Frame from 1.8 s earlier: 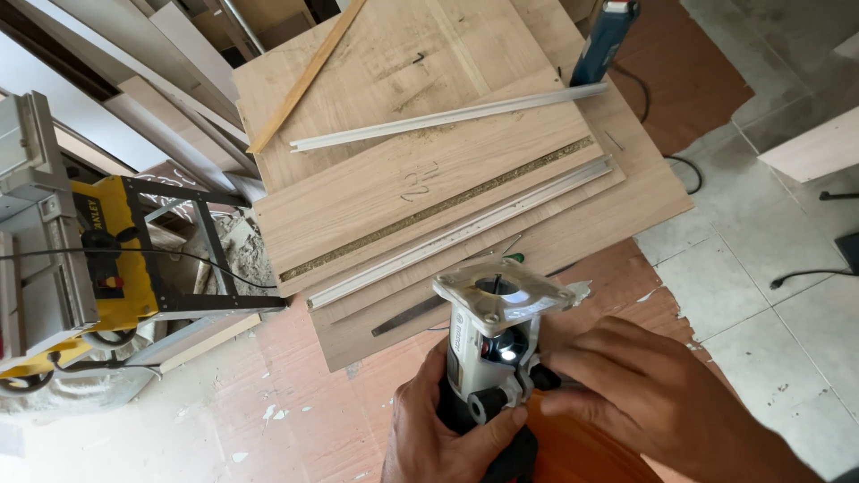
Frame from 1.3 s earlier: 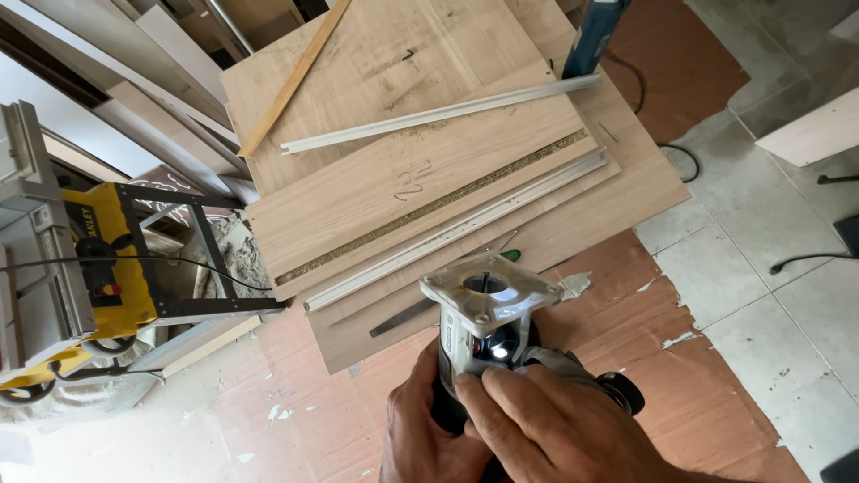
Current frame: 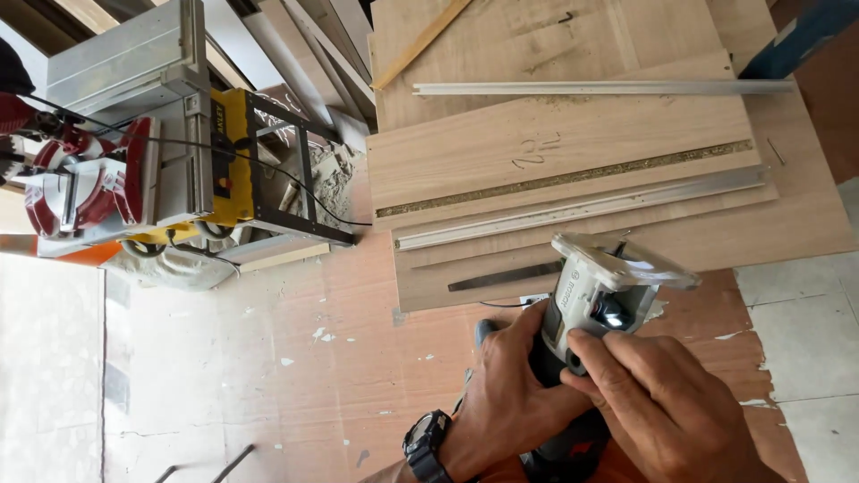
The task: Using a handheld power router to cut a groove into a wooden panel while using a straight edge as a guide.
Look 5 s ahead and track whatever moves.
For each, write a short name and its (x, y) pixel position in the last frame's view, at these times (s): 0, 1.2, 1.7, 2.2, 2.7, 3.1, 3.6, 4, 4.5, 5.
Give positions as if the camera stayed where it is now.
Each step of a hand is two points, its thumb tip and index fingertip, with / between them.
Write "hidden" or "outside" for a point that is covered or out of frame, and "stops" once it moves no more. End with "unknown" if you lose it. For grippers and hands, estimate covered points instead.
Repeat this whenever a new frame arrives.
blue Bosch cordless trim router: (574, 365) (586, 376) (570, 360) (624, 365) (769, 241) (808, 231) (586, 242) (474, 195) (421, 191) (401, 191)
left hand: (596, 373)/(568, 343) (609, 398)/(588, 342) (593, 355)/(585, 321) (553, 401)/(556, 371) (829, 328)/(730, 196) (850, 282)/(805, 166) (546, 274)/(542, 214) (410, 259)/(379, 213) (446, 249)/(408, 194) (449, 235)/(414, 185)
right hand: (570, 373)/(579, 335) (643, 359)/(639, 380) (628, 318)/(633, 403) (631, 332)/(658, 334) (712, 297)/(717, 216) (642, 272)/(639, 206) (536, 267)/(538, 222) (440, 219)/(449, 183) (394, 211)/(409, 180) (381, 209)/(393, 180)

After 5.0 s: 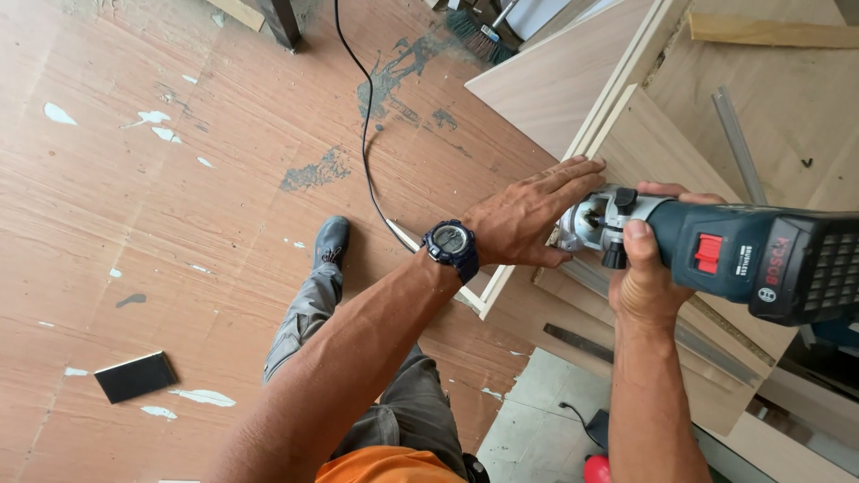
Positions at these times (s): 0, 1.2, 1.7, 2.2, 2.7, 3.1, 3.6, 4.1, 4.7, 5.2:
blue Bosch cordless trim router: (705, 246) (731, 245) (729, 237) stops
left hand: (573, 255)/(606, 179) (595, 258)/(627, 187) (584, 253)/(626, 190) (584, 251)/(628, 186) (573, 257)/(617, 189) (574, 254)/(612, 190) (584, 264)/(623, 193) (583, 263)/(627, 189) (585, 263)/(628, 188) (589, 255)/(627, 188)
right hand: (635, 223)/(681, 206) (655, 220)/(696, 204) (650, 216)/(688, 200) (646, 212)/(684, 193) stops

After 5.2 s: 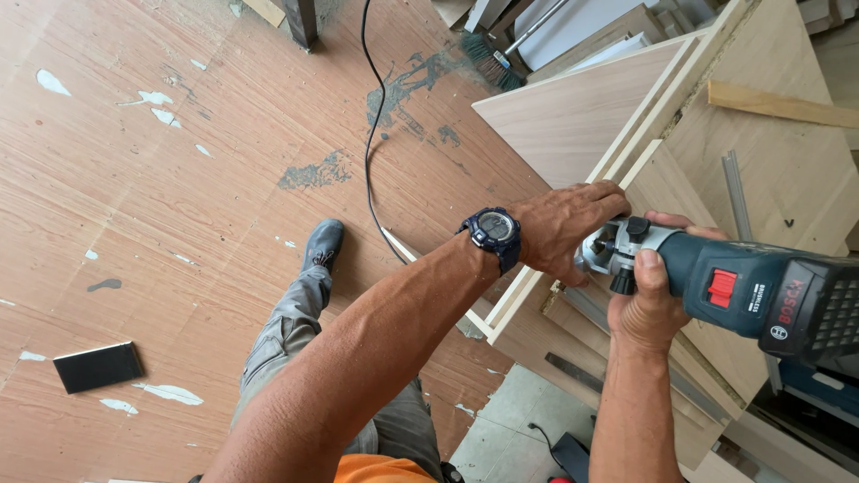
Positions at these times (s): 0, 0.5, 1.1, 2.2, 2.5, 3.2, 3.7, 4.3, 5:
blue Bosch cordless trim router: (714, 278) (720, 285) (719, 294) (724, 295) (723, 295) (725, 295) (729, 304) (738, 311) (729, 307)
left hand: (584, 280)/(627, 222) (574, 295)/(628, 218) (574, 297)/(624, 224) (577, 288)/(629, 211) (577, 289)/(628, 210) (579, 290)/(629, 211) (583, 286)/(624, 235) (590, 296)/(631, 236) (585, 294)/(624, 231)
right hand: (648, 255)/(683, 235) (656, 262)/(692, 246) (659, 271)/(699, 251) (661, 270)/(698, 251) (660, 271)/(698, 253) (661, 269)/(694, 254) (666, 279)/(703, 262) (677, 285)/(709, 275) (668, 279)/(704, 266)

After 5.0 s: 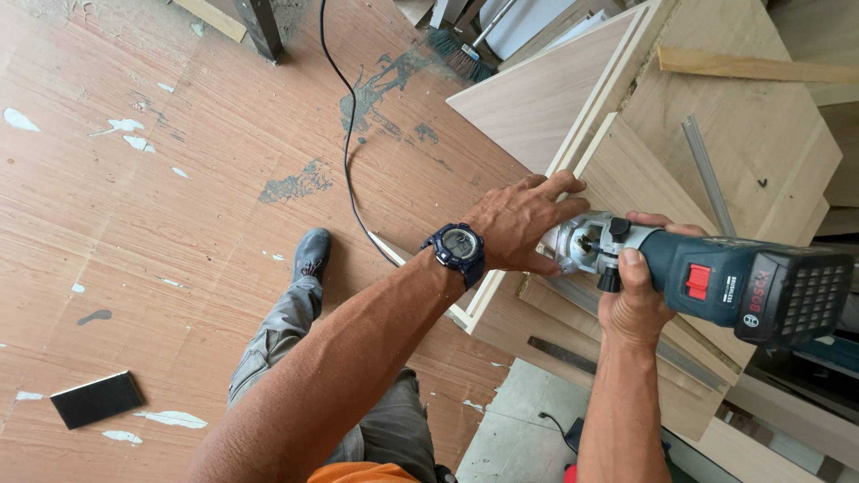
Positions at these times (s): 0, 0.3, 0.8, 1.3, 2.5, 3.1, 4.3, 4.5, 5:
blue Bosch cordless trim router: (694, 272) (688, 264) (680, 254) (675, 259) (668, 256) (670, 252) (680, 263) (683, 268) (673, 263)
left hand: (558, 275)/(589, 207) (554, 265)/(592, 201) (550, 263)/(589, 199) (541, 271)/(589, 196) (536, 271)/(590, 197) (539, 272)/(593, 195) (549, 280)/(586, 203) (551, 283)/(585, 211) (543, 281)/(590, 201)
right hand: (629, 251)/(664, 234) (624, 242)/(661, 226) (614, 235)/(652, 216) (607, 238)/(661, 218) (600, 240)/(640, 214) (599, 237)/(635, 212) (612, 246)/(650, 222) (617, 248)/(655, 227) (607, 246)/(648, 220)

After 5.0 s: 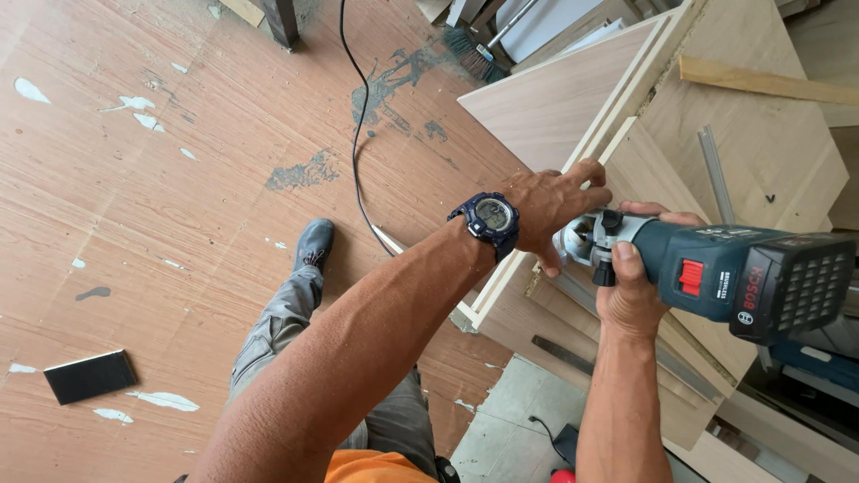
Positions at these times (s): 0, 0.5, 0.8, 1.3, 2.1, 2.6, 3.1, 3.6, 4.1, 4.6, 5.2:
blue Bosch cordless trim router: (687, 267) (706, 272) (708, 283) (699, 270) (707, 278) (714, 277) (708, 275) (704, 266) (714, 287) (706, 276) (719, 288)
left hand: (553, 280)/(606, 203) (571, 273)/(603, 208) (576, 276)/(598, 214) (563, 277)/(600, 213) (572, 279)/(597, 214) (576, 277)/(598, 215) (575, 281)/(600, 212) (574, 280)/(600, 208) (579, 287)/(604, 211) (573, 289)/(601, 212) (582, 285)/(605, 208)
right hand: (626, 245)/(667, 222) (643, 251)/(676, 235) (649, 261)/(683, 247) (639, 248)/(675, 233) (647, 255)/(681, 243) (654, 255)/(687, 243) (649, 254)/(682, 243) (646, 246)/(679, 232) (657, 265)/(688, 254) (649, 253)/(696, 243) (664, 267)/(693, 259)

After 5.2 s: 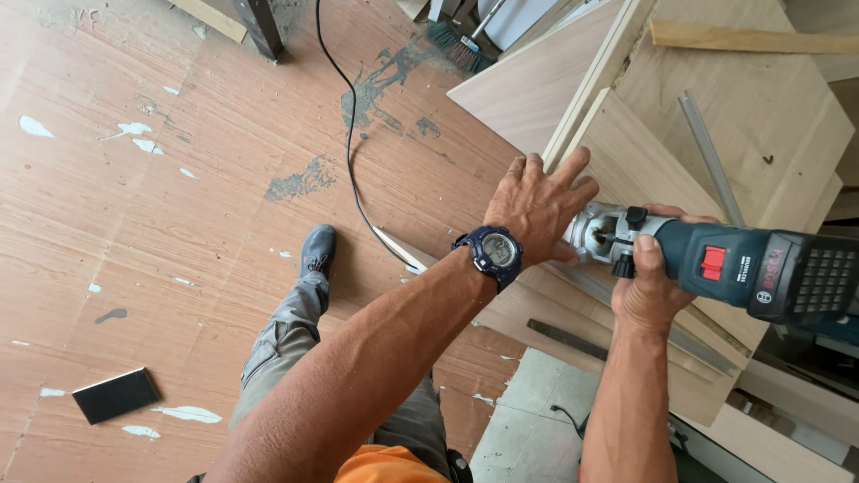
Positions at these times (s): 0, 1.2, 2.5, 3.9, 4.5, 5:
blue Bosch cordless trim router: (706, 256) (701, 249) (715, 266) (714, 264) (722, 268) (710, 261)
left hand: (573, 266)/(588, 187) (570, 268)/(583, 190) (578, 278)/(609, 206) (577, 278)/(610, 207) (582, 282)/(613, 213) (573, 278)/(615, 206)
right hand: (644, 240)/(676, 229) (640, 232)/(675, 221) (656, 246)/(692, 237) (650, 239)/(699, 229) (655, 246)/(705, 238) (649, 237)/(699, 225)

